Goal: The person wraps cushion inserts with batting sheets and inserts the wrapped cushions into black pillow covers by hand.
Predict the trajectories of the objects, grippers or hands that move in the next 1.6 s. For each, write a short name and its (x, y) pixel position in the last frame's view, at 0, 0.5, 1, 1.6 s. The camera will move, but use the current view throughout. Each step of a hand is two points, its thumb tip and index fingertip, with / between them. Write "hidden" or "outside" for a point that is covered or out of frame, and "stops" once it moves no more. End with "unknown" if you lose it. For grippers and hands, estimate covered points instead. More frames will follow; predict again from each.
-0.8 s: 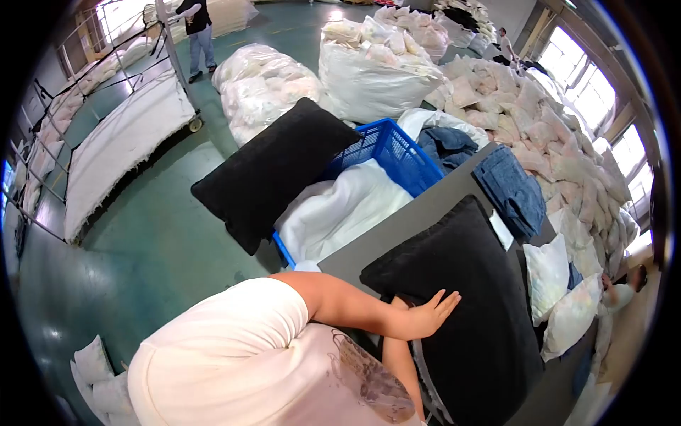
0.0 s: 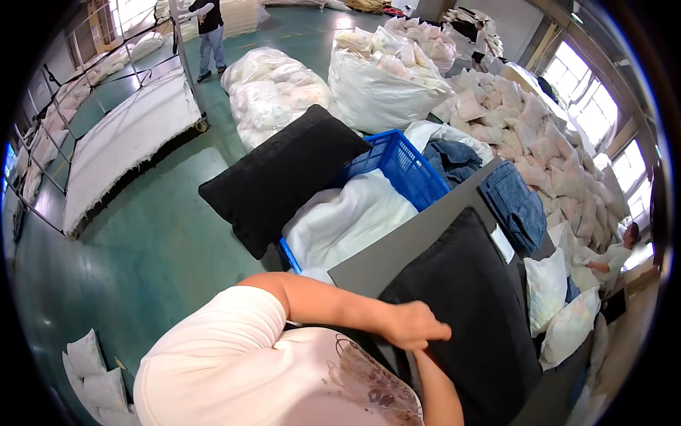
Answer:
black covered pillow: (468, 309) (464, 318) (472, 326) (465, 310)
left hand: (423, 346)/(440, 343) (411, 315)/(426, 295) (443, 287)/(451, 261) (422, 281)/(421, 256)
right hand: (412, 318)/(419, 313) (421, 362)/(423, 360) (440, 396)/(434, 388) (464, 372)/(461, 362)

